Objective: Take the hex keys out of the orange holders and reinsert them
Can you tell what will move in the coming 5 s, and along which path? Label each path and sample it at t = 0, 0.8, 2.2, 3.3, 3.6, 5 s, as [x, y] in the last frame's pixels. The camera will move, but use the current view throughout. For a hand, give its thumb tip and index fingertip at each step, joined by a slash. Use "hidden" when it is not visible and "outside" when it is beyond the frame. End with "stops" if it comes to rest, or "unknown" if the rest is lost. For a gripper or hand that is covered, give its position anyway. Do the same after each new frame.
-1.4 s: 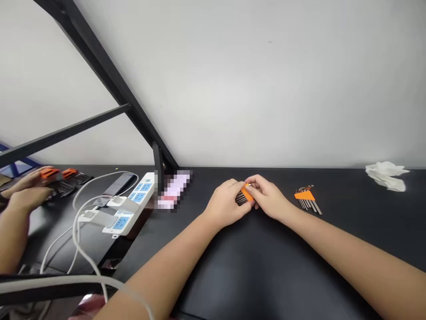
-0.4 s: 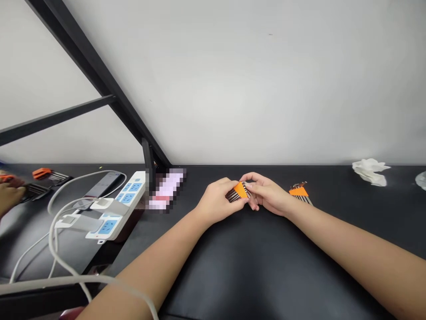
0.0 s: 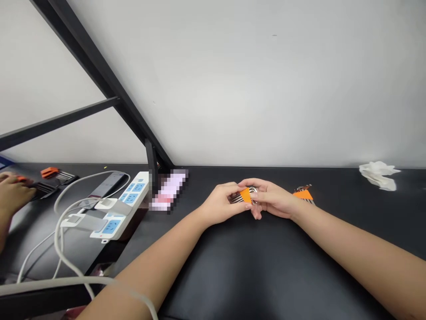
orange hex key holder: [246, 196] [239, 196] [238, 197] [232, 195] [234, 195] [228, 192]
left hand: [253, 207]/[253, 198] [241, 206]/[239, 203] [239, 204]/[242, 193] [238, 205]/[236, 195] [242, 203]/[239, 191] [233, 198]/[229, 192]
right hand: [249, 196]/[239, 187] [244, 188]/[240, 188] [256, 195]/[250, 198] [250, 214]/[238, 202] [249, 219]/[237, 203] unknown

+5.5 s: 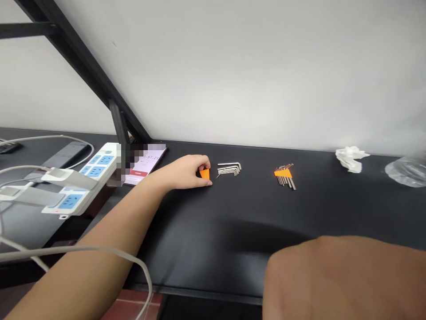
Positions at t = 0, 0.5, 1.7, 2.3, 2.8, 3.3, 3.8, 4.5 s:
orange hex key holder: [205, 174] hidden hidden [206, 183] [212, 178] [217, 183] [216, 184] [222, 186]
large silver hex key: [230, 164] [230, 164] [230, 164] [229, 163] [254, 175] [233, 181] [230, 181] [229, 177]
left hand: [211, 182]/[208, 173] [221, 175]/[216, 175] [223, 175]/[210, 176] [220, 178]/[211, 173] [216, 192]/[219, 177] [219, 194]/[220, 183] [220, 195]/[220, 186] [223, 196]/[222, 189]

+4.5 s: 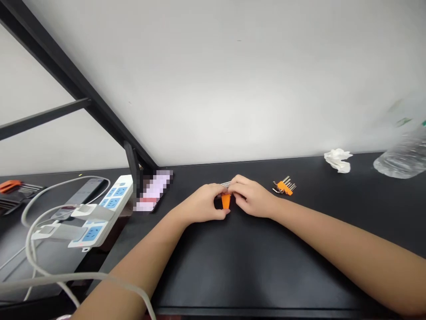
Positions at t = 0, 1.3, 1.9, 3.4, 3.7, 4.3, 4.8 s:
orange hex key holder: [226, 201] [224, 188] [225, 190] [217, 180] [222, 181] [231, 195] [230, 192]
silver hex key: hidden hidden hidden [246, 181] [254, 187] [238, 192] [237, 190]
left hand: [228, 210]/[226, 204] [226, 197]/[227, 176] [226, 200]/[228, 179] [220, 187]/[220, 167] [223, 190]/[225, 171] [232, 201]/[238, 182] [232, 202]/[238, 178]
right hand: [238, 193]/[228, 195] [250, 189]/[242, 190] [251, 189]/[241, 189] [249, 189]/[248, 192] [262, 193]/[257, 195] [243, 193]/[240, 193] [243, 193]/[238, 196]

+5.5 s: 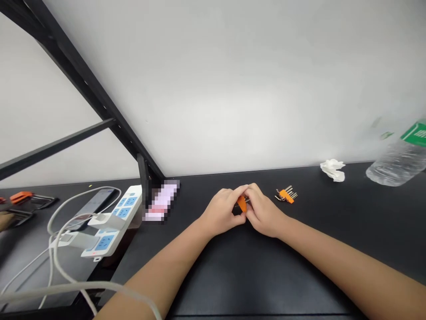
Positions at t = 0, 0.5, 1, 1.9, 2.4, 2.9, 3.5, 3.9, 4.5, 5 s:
orange hex key holder: [242, 204] [231, 197] [218, 183] [229, 192] [234, 199] [236, 199] [238, 202] [239, 200] [240, 201] [221, 188]
silver hex key: hidden hidden hidden [254, 198] [244, 196] [243, 198] [244, 203] hidden hidden hidden
left hand: [242, 211]/[248, 187] [233, 199]/[237, 187] [222, 186]/[220, 178] [232, 199]/[233, 184] [235, 201]/[238, 197] [237, 206]/[240, 193] [240, 209]/[241, 196] [241, 211]/[237, 195] [244, 212]/[244, 191] [225, 194]/[223, 177]
right hand: [249, 207]/[240, 198] [247, 207]/[235, 195] [244, 214]/[237, 202] [263, 201]/[262, 203] [250, 200]/[251, 203] [250, 200]/[249, 205] [247, 204]/[245, 209] [247, 203]/[244, 195] [249, 200]/[241, 197] [250, 202]/[247, 207]

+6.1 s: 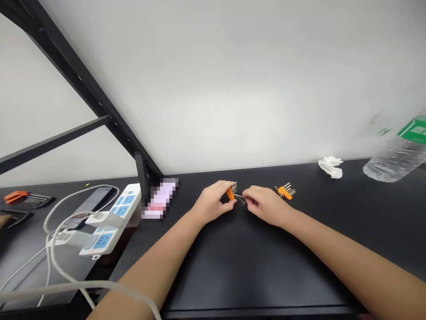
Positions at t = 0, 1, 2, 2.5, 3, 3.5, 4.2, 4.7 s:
orange hex key holder: [230, 193] [233, 198] [237, 199] [236, 199] [237, 195] [228, 186] [232, 188] [232, 188]
left hand: [234, 199]/[238, 183] [235, 204]/[238, 182] [240, 207]/[243, 186] [240, 206]/[244, 185] [239, 204]/[242, 182] [230, 194]/[230, 173] [234, 196]/[237, 177] [234, 197]/[236, 178]

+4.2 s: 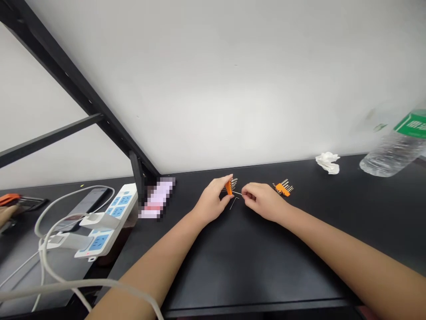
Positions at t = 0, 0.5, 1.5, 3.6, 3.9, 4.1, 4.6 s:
orange hex key holder: [229, 188] [229, 188] [231, 192] [220, 180] [219, 180] [223, 182] [224, 185]
tiny silver hex key: [234, 203] [234, 203] [234, 203] [234, 203] [234, 203] [233, 203] [241, 207]
left hand: [231, 195]/[234, 176] [231, 197]/[233, 177] [235, 201]/[235, 180] [228, 187]/[220, 170] [227, 188]/[220, 170] [227, 188]/[223, 172] [228, 191]/[226, 176]

